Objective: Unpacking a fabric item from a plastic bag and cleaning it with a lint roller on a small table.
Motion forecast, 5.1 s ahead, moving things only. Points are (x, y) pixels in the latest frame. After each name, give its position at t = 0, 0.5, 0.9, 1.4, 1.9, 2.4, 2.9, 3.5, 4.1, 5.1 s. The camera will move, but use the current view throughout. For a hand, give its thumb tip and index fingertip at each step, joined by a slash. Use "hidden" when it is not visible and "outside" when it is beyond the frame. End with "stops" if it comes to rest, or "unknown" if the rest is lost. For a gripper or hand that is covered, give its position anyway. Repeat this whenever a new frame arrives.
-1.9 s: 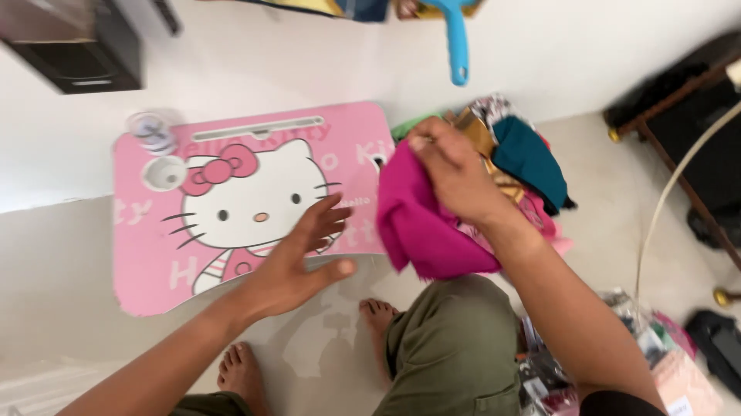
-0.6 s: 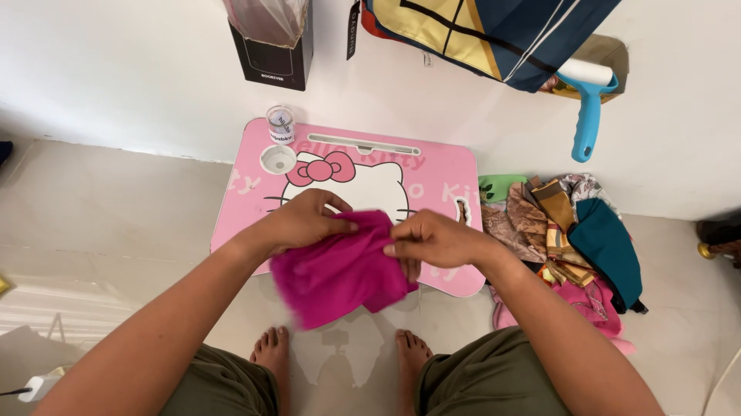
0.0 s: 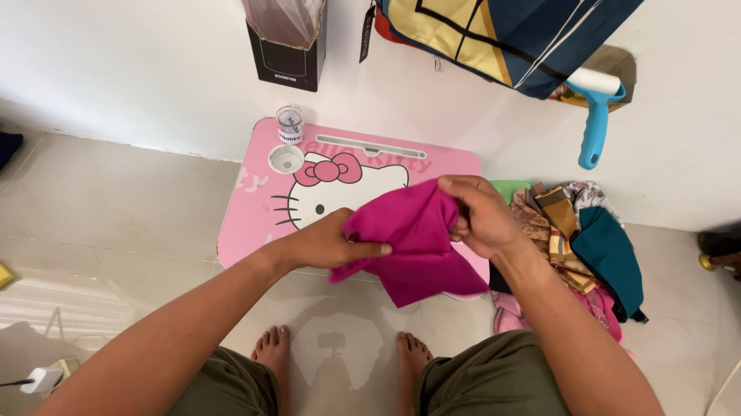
magenta fringed cloth: (411, 240) (329, 293) (384, 251) (387, 291) (431, 252) (387, 283) (435, 236) (360, 264) (375, 254) (353, 289)
left hand: (382, 252)/(366, 260) (397, 257)/(353, 276) (344, 273)/(321, 271) (348, 297)/(330, 290) (327, 258)/(296, 256) (392, 235)/(402, 230) (321, 250)/(323, 250) (353, 248)/(360, 217) (382, 200)/(385, 196) (407, 230)/(404, 229)
right hand: (445, 180)/(444, 205) (388, 254)/(380, 241) (421, 210)/(436, 221) (499, 214)/(513, 202) (576, 228)/(588, 205) (417, 233)/(423, 197) (571, 148)/(586, 146) (419, 210)/(411, 202) (431, 208)/(448, 236) (412, 219)/(417, 213)

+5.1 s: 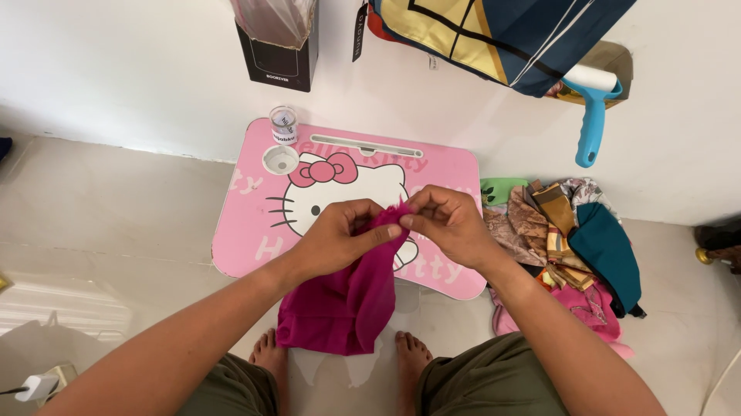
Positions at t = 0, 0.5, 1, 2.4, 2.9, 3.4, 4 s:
magenta fringed cloth: (345, 295) (357, 286) (352, 291) (349, 292) (346, 289) (388, 264) (480, 249)
left hand: (398, 233)/(395, 233) (381, 230)/(384, 239) (391, 239)/(390, 239) (393, 228)/(395, 226) (396, 224)/(395, 219) (374, 257)/(374, 253) (319, 225)/(318, 238)
right hand: (404, 221)/(409, 215) (424, 202)/(435, 189) (411, 210)/(424, 199) (403, 210)/(405, 205) (397, 221)/(399, 208) (458, 169)/(463, 169) (626, 121)/(649, 124)

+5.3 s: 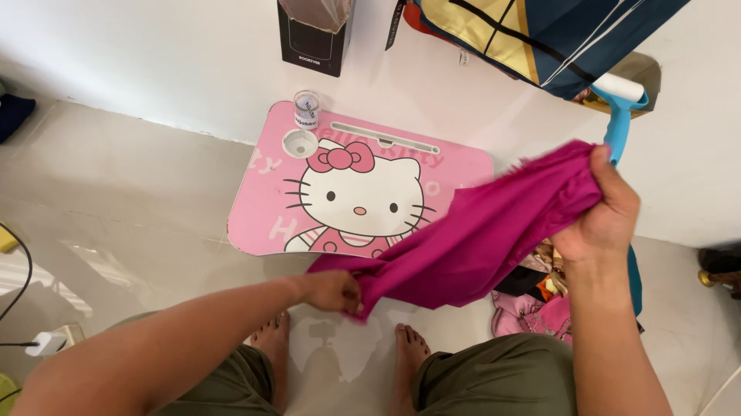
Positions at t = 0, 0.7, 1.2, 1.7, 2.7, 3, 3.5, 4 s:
magenta fringed cloth: (475, 237) (508, 233) (458, 250) (458, 248) (487, 225) (502, 234) (396, 282) (389, 262)
left hand: (356, 309)/(357, 312) (350, 252)/(348, 263) (436, 244)/(439, 176) (394, 282)/(366, 268) (400, 214)/(384, 239) (363, 275)/(333, 261) (421, 271)/(393, 271) (368, 222)/(366, 223)
right hand: (595, 149)/(592, 162) (675, 143)/(657, 156) (478, 213)/(487, 218) (503, 181)/(515, 187) (616, 137)/(607, 148) (700, 142)/(674, 154) (436, 302)/(425, 197) (425, 233)/(426, 220)

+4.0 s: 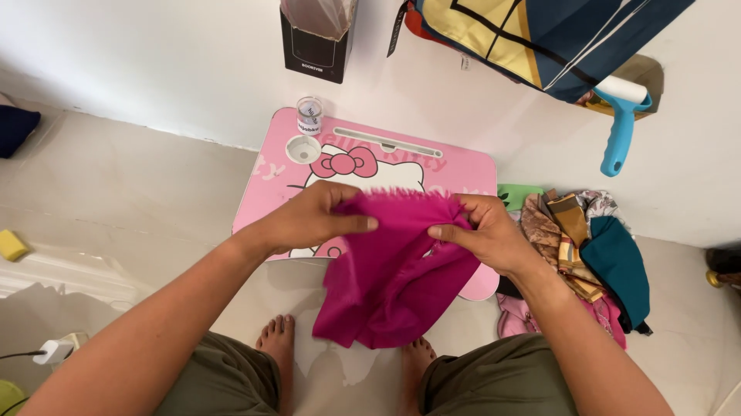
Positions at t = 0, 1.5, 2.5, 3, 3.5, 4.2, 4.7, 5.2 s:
magenta fringed cloth: (394, 266) (386, 258) (383, 278) (381, 282) (393, 266) (399, 265) (397, 264) (391, 276)
left hand: (372, 226)/(371, 226) (348, 177)/(354, 153) (396, 213)/(410, 205) (405, 214)/(416, 205) (401, 216)/(413, 199) (397, 219)/(393, 207) (393, 217)/(389, 213) (392, 218)/(414, 202)
right hand: (429, 236)/(430, 223) (476, 201)/(493, 167) (406, 237)/(418, 217) (406, 241)/(404, 248) (438, 210)/(447, 201) (448, 207)/(465, 197) (444, 204)/(464, 202) (408, 230)/(417, 208)

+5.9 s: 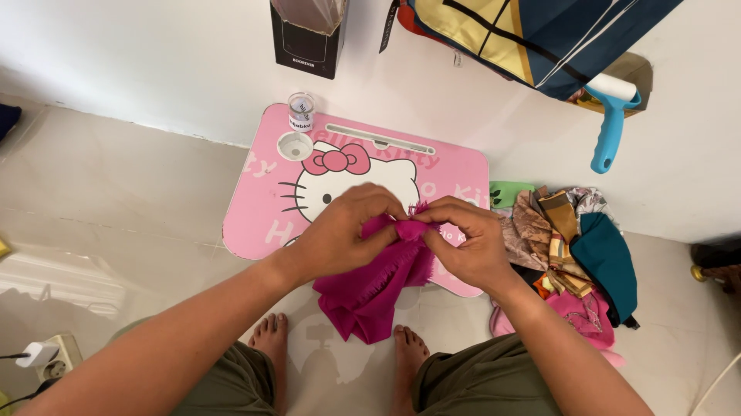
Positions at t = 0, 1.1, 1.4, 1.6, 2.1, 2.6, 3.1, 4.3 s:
magenta fringed cloth: (376, 281) (419, 262) (454, 259) (441, 258) (400, 243) (399, 213) (402, 239) (394, 185)
left hand: (399, 229)/(402, 225) (379, 299)/(343, 273) (316, 289)/(296, 269) (284, 233)/(283, 226) (206, 171)/(216, 172) (220, 137)/(177, 114) (169, 121)/(141, 104) (53, 174)/(27, 156)
right hand: (420, 226)/(416, 222) (520, 209)/(515, 199) (651, 207)/(643, 185) (652, 210)/(654, 193) (600, 225)/(602, 215) (645, 192)/(645, 188) (733, 214)/outside outside

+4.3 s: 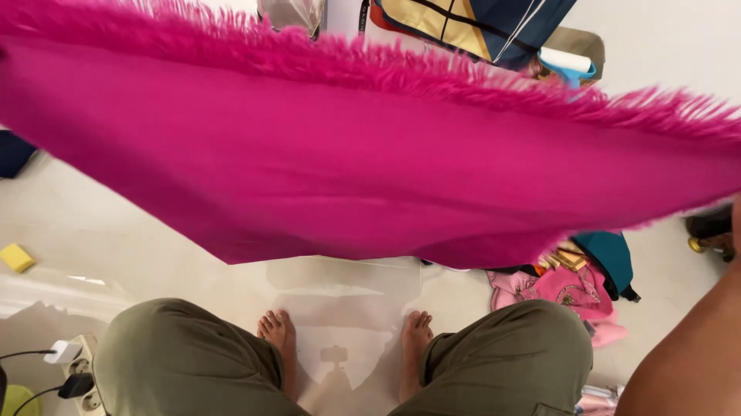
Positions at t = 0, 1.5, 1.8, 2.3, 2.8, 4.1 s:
magenta fringed cloth: (370, 156) (354, 214) (352, 217) (354, 220) (354, 227) (354, 178)
left hand: (76, 177)/(53, 162) (229, 270)/(229, 268) (221, 286)/(229, 285) (219, 295)/(228, 294) (224, 303)/(227, 300) (265, 141)/(247, 119)
right hand: (696, 130)/(722, 99) (489, 279)/(479, 265) (502, 289)/(483, 278) (500, 293)/(481, 284) (500, 299)/(486, 295) (449, 153)/(462, 139)

